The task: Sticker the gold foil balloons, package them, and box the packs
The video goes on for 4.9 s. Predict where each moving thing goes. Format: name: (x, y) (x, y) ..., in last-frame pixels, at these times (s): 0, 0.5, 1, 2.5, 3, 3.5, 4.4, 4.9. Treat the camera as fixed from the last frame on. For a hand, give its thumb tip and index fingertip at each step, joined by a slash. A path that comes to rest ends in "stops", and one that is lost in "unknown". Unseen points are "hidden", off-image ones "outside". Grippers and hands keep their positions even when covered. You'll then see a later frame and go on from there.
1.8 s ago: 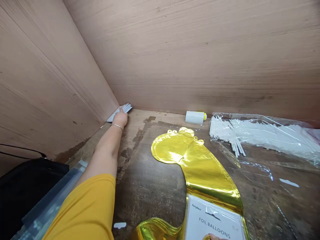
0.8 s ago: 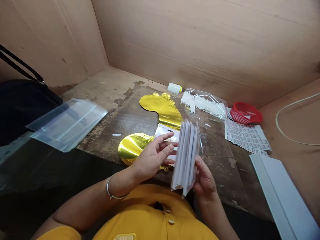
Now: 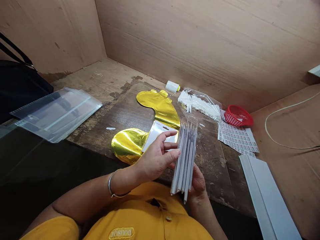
stack of white foil balloon packs: (185, 160) (181, 159) (185, 161) (174, 150) (168, 163) (176, 157) (167, 143) (182, 142)
small stack of white foil balloon packs: (159, 135) (159, 135) (159, 135) (159, 135) (159, 135) (159, 135) (162, 152) hidden
left hand: (185, 150)/(177, 134) (187, 153)/(180, 144) (189, 161)/(182, 145) (165, 134)/(167, 134) (177, 148)/(179, 151) (172, 142)/(173, 142) (167, 135)/(163, 134) (180, 144)/(177, 131)
right hand: (189, 159)/(182, 156) (189, 160)/(183, 154) (188, 159)/(179, 156) (228, 153)/(218, 146) (178, 155)/(174, 155) (190, 150)/(183, 147) (171, 141)/(172, 140) unknown

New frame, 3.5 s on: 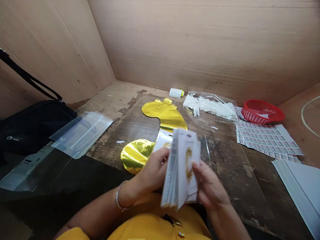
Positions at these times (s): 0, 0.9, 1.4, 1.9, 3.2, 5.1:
stack of white foil balloon packs: (181, 168) (173, 152) (184, 151) (199, 174) (193, 158) (295, 222)
small stack of white foil balloon packs: (163, 142) (169, 162) hidden hidden hidden hidden
clear plastic bag: hidden hidden hidden (189, 146) hidden (176, 144)
left hand: (174, 152)/(177, 151) (171, 144)/(169, 143) (182, 154)/(179, 140) (190, 188)/(184, 156) (191, 155)/(193, 151) (169, 159)/(170, 157)
right hand: (195, 159)/(190, 155) (178, 149)/(180, 147) unknown

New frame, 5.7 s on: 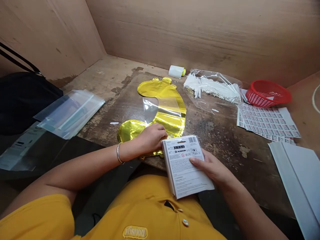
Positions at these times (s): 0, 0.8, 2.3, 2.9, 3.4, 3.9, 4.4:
stack of white foil balloon packs: (187, 166) (183, 168) (196, 147) (204, 156) (203, 156) (205, 161) (200, 165)
clear plastic bag: (161, 119) (161, 117) (247, 42) (248, 65) (210, 95) (213, 94) (210, 99)
left hand: (166, 139)/(167, 139) (171, 136)/(180, 132) (180, 111)/(184, 84) (181, 116)/(178, 119) (179, 130)/(173, 122) (180, 122)/(178, 101) (177, 121)/(187, 104)
right hand: (191, 158)/(185, 151) (186, 158)/(180, 147) (202, 144)/(217, 119) (214, 150)/(217, 128) (213, 151)/(214, 131) (214, 155)/(214, 135) (211, 159)/(209, 136)

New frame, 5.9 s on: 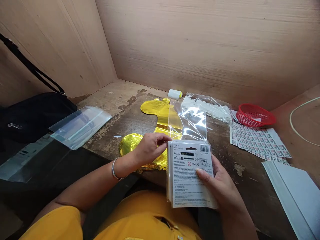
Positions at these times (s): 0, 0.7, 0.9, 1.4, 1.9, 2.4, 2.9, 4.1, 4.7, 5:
stack of white foil balloon packs: (190, 174) (190, 175) (187, 173) (186, 175) (184, 179) (183, 178) (180, 176) (183, 172) (184, 166) (187, 159)
clear plastic bag: (188, 121) (187, 125) (186, 124) (185, 127) (181, 131) (176, 133) (178, 131) (180, 130) (183, 123) (188, 114)
left hand: (168, 144)/(173, 143) (168, 141)/(170, 143) (165, 135)/(167, 137) (166, 139)/(171, 123) (169, 146)/(179, 143) (175, 144)/(173, 147) (173, 143)/(180, 140) (178, 135)/(181, 139) (180, 142)/(187, 145) (182, 139)/(198, 144)
right hand: (198, 167)/(197, 151) (197, 169)/(195, 153) (195, 166)/(193, 152) (193, 169)/(190, 152) (191, 171)/(188, 155) (187, 171)/(183, 155) (183, 168)/(183, 148) (186, 164)/(184, 145) (188, 157)/(188, 139) (190, 154)/(200, 132)

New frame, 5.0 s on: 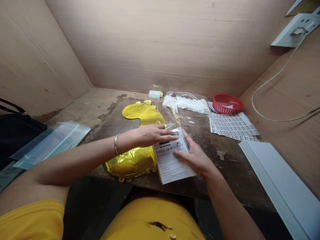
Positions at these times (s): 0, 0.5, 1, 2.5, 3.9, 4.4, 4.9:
stack of white foil balloon packs: (174, 156) (174, 158) (177, 161) (173, 162) (169, 149) (184, 151) (183, 152)
clear plastic bag: (166, 113) (200, 95) (182, 101) (169, 109) (163, 103) (193, 137) (183, 148)
left hand: (165, 139)/(179, 141) (161, 120)/(155, 100) (160, 131)/(158, 131) (147, 139)/(146, 139) (160, 141)/(156, 125) (177, 159)/(174, 150) (175, 166)/(177, 152)
right hand: (174, 151)/(182, 128) (177, 156)/(188, 130) (182, 158)/(191, 135) (178, 158)/(181, 138) (174, 156)/(179, 141) (192, 158)/(190, 146) (181, 167)/(181, 162)

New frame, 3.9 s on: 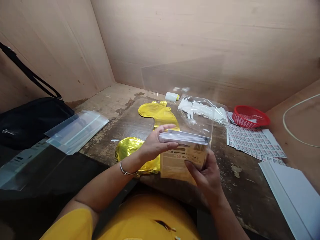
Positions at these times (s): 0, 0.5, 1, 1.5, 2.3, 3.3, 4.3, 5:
stack of white foil balloon packs: (183, 153) (199, 158) (195, 159) (200, 154) (197, 153) (196, 148) (198, 154) (197, 150)
clear plastic bag: (184, 107) (211, 146) (196, 155) (200, 149) (199, 146) (196, 146) (198, 154) (197, 150)
left hand: (177, 144)/(173, 127) (191, 166)/(189, 155) (187, 172)/(190, 158) (199, 164)/(194, 164) (194, 212)/(198, 181) (198, 212)/(199, 182) (198, 212)/(198, 186) (197, 214)/(199, 183)
right hand: (187, 161)/(194, 147) (207, 168)/(205, 154) (191, 174)/(191, 169) (218, 166)/(211, 170) (199, 171)/(200, 155) (197, 168)/(189, 152) (200, 175)/(195, 170) (193, 166)/(191, 154)

